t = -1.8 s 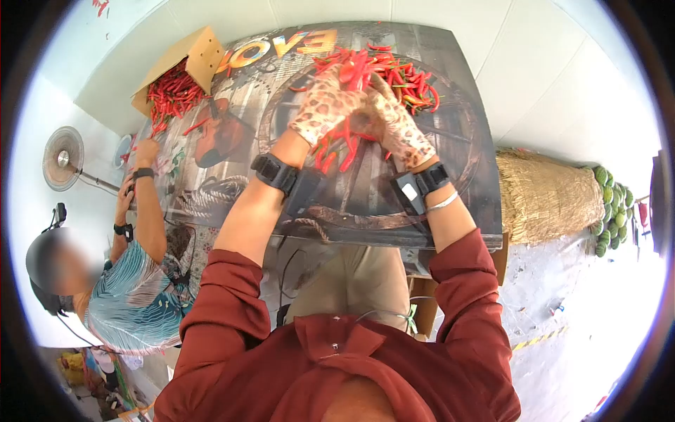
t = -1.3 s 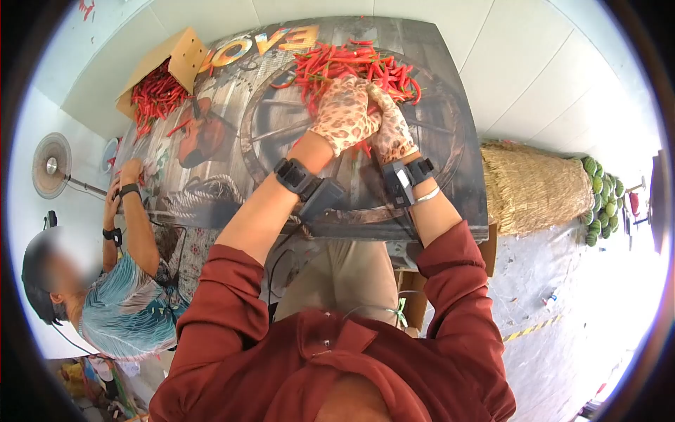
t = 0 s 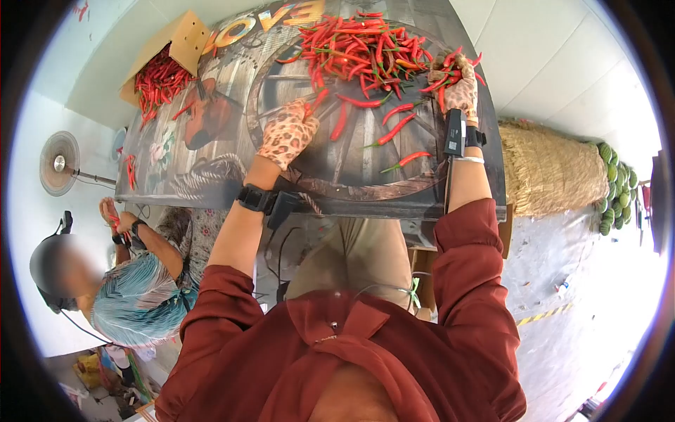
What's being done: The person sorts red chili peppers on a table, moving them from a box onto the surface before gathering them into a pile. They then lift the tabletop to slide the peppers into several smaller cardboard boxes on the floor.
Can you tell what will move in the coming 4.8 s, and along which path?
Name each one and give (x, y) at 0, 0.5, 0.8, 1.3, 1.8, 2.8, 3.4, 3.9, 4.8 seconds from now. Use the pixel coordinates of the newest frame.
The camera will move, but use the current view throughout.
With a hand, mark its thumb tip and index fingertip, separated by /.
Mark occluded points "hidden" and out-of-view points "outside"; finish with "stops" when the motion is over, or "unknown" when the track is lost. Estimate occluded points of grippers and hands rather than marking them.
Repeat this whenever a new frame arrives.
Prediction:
bunch of red chili peppers: (450, 75) (445, 73) (444, 77) (444, 74) (444, 76) (441, 74) (394, 68) (395, 59) (399, 58)
bunch of red chili peppers: (314, 105) (343, 109) (372, 111) (392, 116) (408, 127) (378, 78) (358, 57) hidden hidden
left hand: (314, 119)/(303, 106) (346, 123)/(334, 110) (367, 123)/(367, 103) (401, 152)/(373, 100) (405, 150)/(392, 109) (383, 101)/(379, 85) (370, 67)/(369, 53) (397, 84)/(378, 54) (396, 83)/(376, 56)
right hand: (459, 57)/(455, 58) (456, 58)/(447, 55) (455, 59)/(446, 57) (452, 57)/(446, 55) (443, 60)/(442, 54) (446, 59)/(439, 55) (389, 63)/(381, 59) (379, 88)/(373, 74) (391, 81)/(377, 68)

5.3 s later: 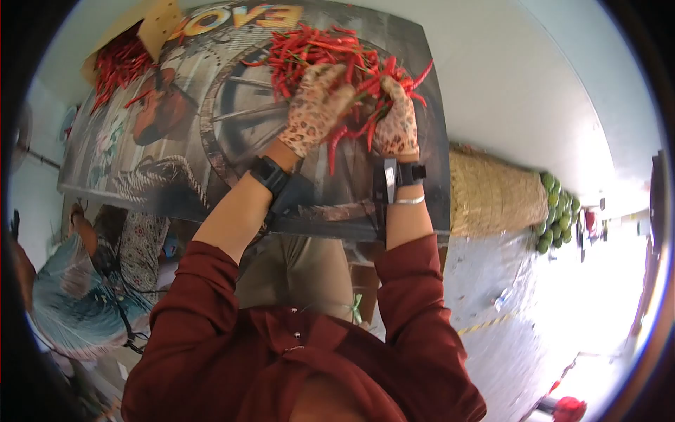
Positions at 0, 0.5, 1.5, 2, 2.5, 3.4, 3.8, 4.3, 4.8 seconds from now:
bunch of red chili peppers: (388, 95) (495, 246) hidden hidden hidden hidden hidden hidden hidden
bunch of red chili peppers: hidden (335, 135) (335, 135) (342, 133) (345, 139) (353, 142) (353, 143) (354, 146) (357, 131)
left hand: (346, 98)/(347, 79) (307, 79)/(315, 66) (327, 101)/(338, 84) (354, 139)/(351, 120) (335, 149)/(340, 128) (344, 151)/(350, 126) (346, 155)/(349, 130) (346, 156)/(349, 132) (352, 142)/(356, 120)
right hand: (387, 84)/(375, 81) (503, 243)/(502, 225) (435, 236)/(438, 232) (490, 155)/(488, 145) (430, 93)/(424, 90) (429, 89)/(420, 85) stops

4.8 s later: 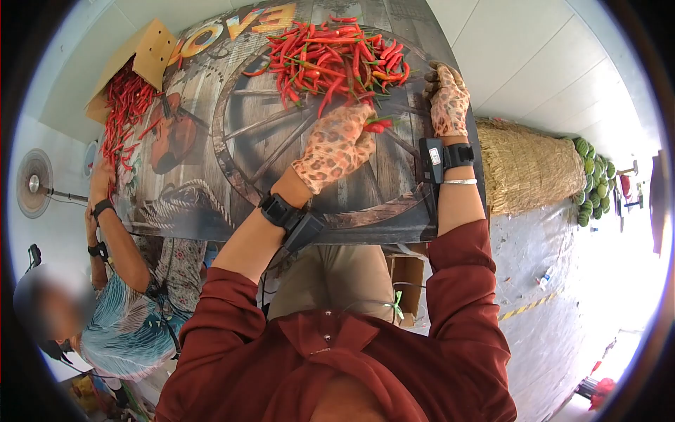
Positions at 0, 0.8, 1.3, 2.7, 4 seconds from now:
bunch of red chili peppers: (374, 126) (344, 103) (318, 96) (332, 106) (290, 102)
left hand: (369, 140)/(369, 115) (339, 112)/(333, 88) (327, 101)/(310, 87) (333, 121)/(330, 88) (298, 88)/(274, 74)

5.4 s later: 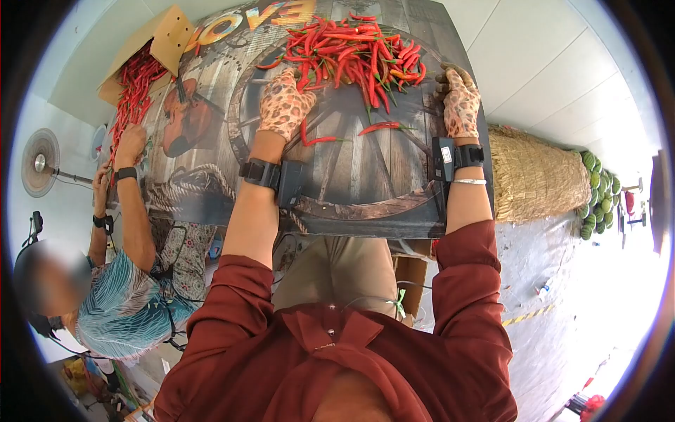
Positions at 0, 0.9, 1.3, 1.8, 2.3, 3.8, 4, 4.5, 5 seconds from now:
bunch of red chili peppers: (305, 89) (296, 108) (316, 121) (313, 109) (317, 103) (381, 105) (394, 102) (433, 93) (434, 93)
bunch of red chili peppers: hidden hidden hidden hidden hidden (291, 132) (291, 132) (299, 124) (332, 117)
left hand: (305, 94)/(290, 75) (301, 104)/(288, 87) (333, 143)/(317, 96) (326, 123)/(312, 77) (324, 111)/(316, 83) (387, 118)/(382, 78) (387, 115)/(373, 73) (293, 129)/(287, 119) (330, 124)/(325, 106)
right hand: (450, 71)/(443, 66) (448, 71)/(443, 67) (447, 71)/(442, 67) (447, 71)/(443, 66) (447, 72)/(441, 67) (386, 81)/(371, 74) (401, 76)/(387, 70) (438, 69)/(428, 67) (444, 72)/(432, 69)

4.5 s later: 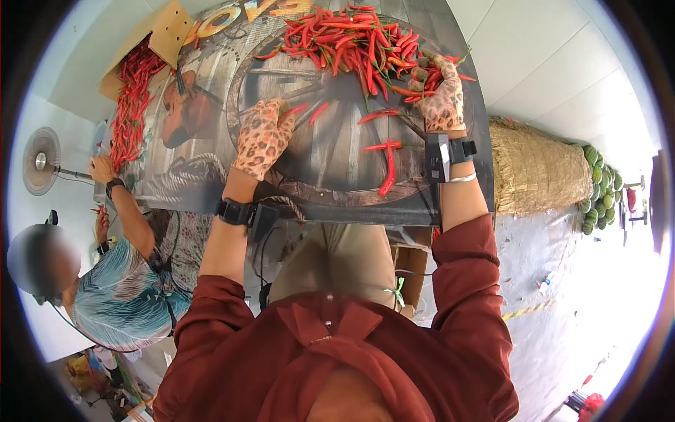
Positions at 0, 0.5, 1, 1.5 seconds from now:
bunch of red chili peppers: (295, 111) (328, 104) (395, 145) (394, 129)
left hand: (290, 117)/(284, 107) (327, 111)/(322, 93) (399, 168)/(383, 135) (381, 137)/(388, 109)

